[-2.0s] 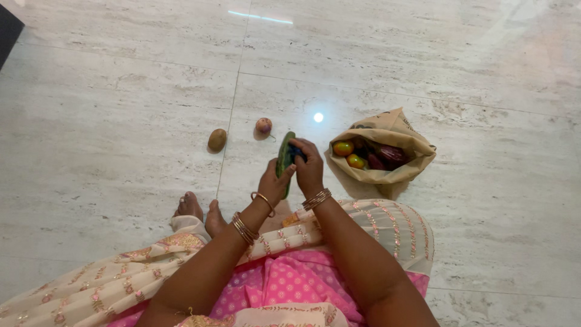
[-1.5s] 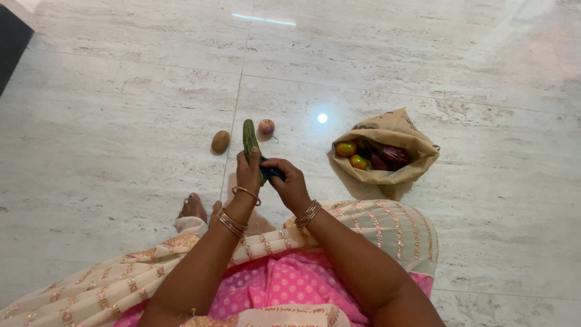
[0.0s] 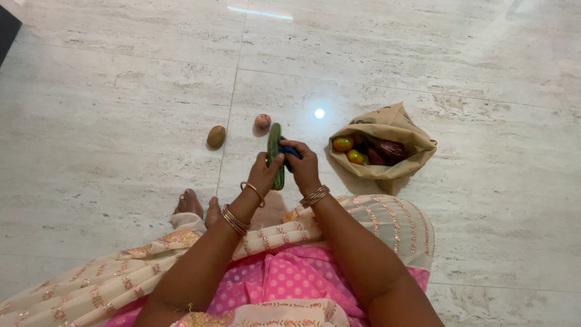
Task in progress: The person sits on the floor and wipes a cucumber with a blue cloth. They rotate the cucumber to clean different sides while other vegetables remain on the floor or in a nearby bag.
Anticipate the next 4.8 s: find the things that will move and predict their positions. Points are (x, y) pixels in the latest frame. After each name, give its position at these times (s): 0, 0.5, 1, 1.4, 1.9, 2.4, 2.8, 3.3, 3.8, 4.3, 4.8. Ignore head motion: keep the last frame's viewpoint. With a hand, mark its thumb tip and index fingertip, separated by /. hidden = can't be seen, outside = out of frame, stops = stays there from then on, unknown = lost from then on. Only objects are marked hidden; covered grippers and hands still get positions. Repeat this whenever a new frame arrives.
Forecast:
green cucumber: (275, 155) (273, 153) (271, 154) (258, 151) (273, 155) (285, 164) (254, 150) (285, 161) (272, 155) (254, 148) (287, 161)
blue cloth: (290, 153) (290, 153) (287, 155) (272, 167) (286, 153) (302, 145) (267, 170) (304, 145) (283, 157) (265, 172) (305, 146)
left hand: (281, 155)/(275, 159) (280, 155)/(273, 157) (277, 154)/(271, 157) (254, 145)/(255, 153) (271, 149)/(271, 156) (284, 158)/(281, 162) (247, 144)/(252, 148) (283, 156)/(284, 159) (263, 152)/(269, 153) (244, 144)/(251, 144) (280, 161)/(281, 158)
right hand: (285, 153)/(282, 143) (286, 154)/(283, 144) (281, 155)/(279, 143) (269, 170)/(262, 158) (282, 155)/(279, 142) (298, 144)/(296, 134) (265, 175)/(256, 164) (300, 144)/(298, 134) (281, 159)/(274, 147) (263, 175)/(256, 163) (302, 145)/(298, 134)

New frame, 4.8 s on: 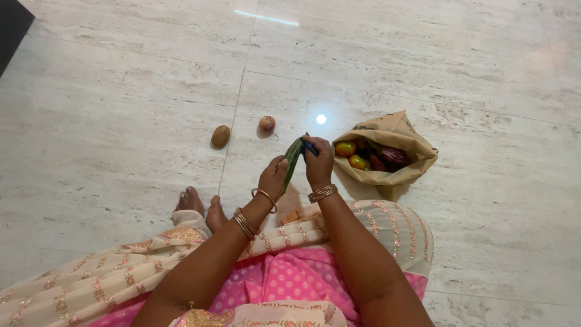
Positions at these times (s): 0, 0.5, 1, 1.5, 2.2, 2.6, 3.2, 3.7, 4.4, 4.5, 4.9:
green cucumber: (290, 163) (279, 156) (265, 151) (275, 156) (263, 152) (293, 165) (291, 165) (269, 154) (278, 160) (289, 166) (268, 155)
blue cloth: (310, 148) (292, 156) (277, 165) (287, 158) (276, 165) (310, 146) (309, 147) (286, 159) (295, 154) (309, 147) (285, 161)
left hand: (284, 162)/(285, 160) (274, 154)/(274, 150) (259, 150)/(262, 147) (270, 152)/(271, 149) (258, 149)/(263, 149) (293, 165)/(290, 161) (303, 172)/(289, 159) (276, 153)/(271, 149) (290, 163)/(282, 158) (299, 172)/(289, 163) (277, 158)/(271, 155)
right hand: (307, 147)/(304, 137) (290, 156)/(285, 144) (274, 167)/(267, 156) (284, 160)/(278, 148) (273, 167)/(266, 156) (308, 146)/(305, 135) (306, 147)/(304, 136) (281, 160)/(277, 150) (292, 154)/(287, 143) (305, 147)/(303, 136) (279, 162)/(275, 153)

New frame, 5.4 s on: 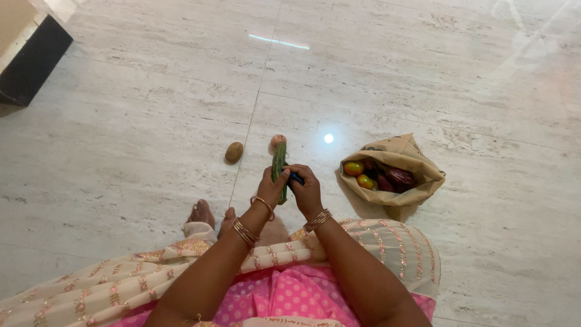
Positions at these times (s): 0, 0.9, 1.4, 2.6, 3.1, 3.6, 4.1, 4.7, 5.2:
green cucumber: (279, 171) (292, 176) (284, 170) (278, 168) (298, 178) (287, 174) (276, 168) (291, 175) (294, 177)
blue cloth: (295, 178) (306, 168) (296, 172) (292, 176) (313, 167) (303, 171) (290, 178) (306, 169) (308, 168)
left hand: (287, 170)/(281, 167) (297, 175)/(292, 172) (282, 164)/(283, 164) (279, 164)/(278, 166) (306, 186)/(295, 176) (294, 173)/(288, 174) (278, 164)/(278, 168) (298, 174)/(293, 173) (298, 173)/(296, 175)
right hand: (290, 177)/(286, 169) (302, 168)/(299, 160) (292, 173)/(290, 165) (288, 176)/(285, 168) (309, 166)/(308, 157) (297, 174)/(296, 164) (285, 179)/(282, 169) (300, 170)/(298, 162) (306, 169)/(302, 159)

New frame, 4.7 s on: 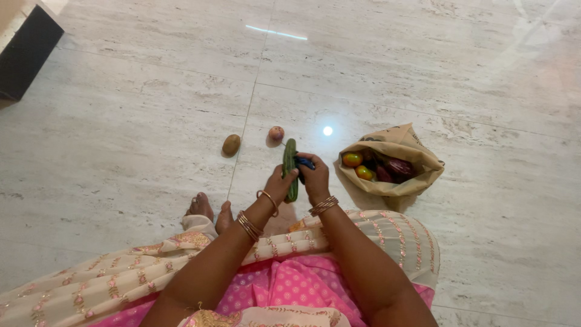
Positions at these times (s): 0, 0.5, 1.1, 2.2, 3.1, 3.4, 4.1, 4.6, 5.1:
green cucumber: (290, 169) (293, 171) (262, 158) (291, 173) (295, 177) (292, 174) (301, 179) (259, 161) (309, 172)
blue cloth: (305, 163) (307, 162) (278, 180) (299, 164) (308, 161) (305, 162) (315, 158) (274, 182) (325, 154)
left hand: (297, 168)/(292, 167) (297, 167)/(295, 169) (256, 149)/(263, 158) (288, 166)/(289, 175) (303, 176)/(294, 179) (297, 172)/(290, 174) (304, 175)/(301, 171) (250, 155)/(257, 156) (306, 175)/(306, 171)
right hand: (299, 164)/(297, 156) (305, 163)/(301, 152) (276, 182)/(269, 171) (301, 166)/(294, 152) (306, 164)/(302, 151) (302, 164)/(299, 151) (312, 159)/(309, 148) (275, 184)/(266, 175) (321, 155)/(319, 141)

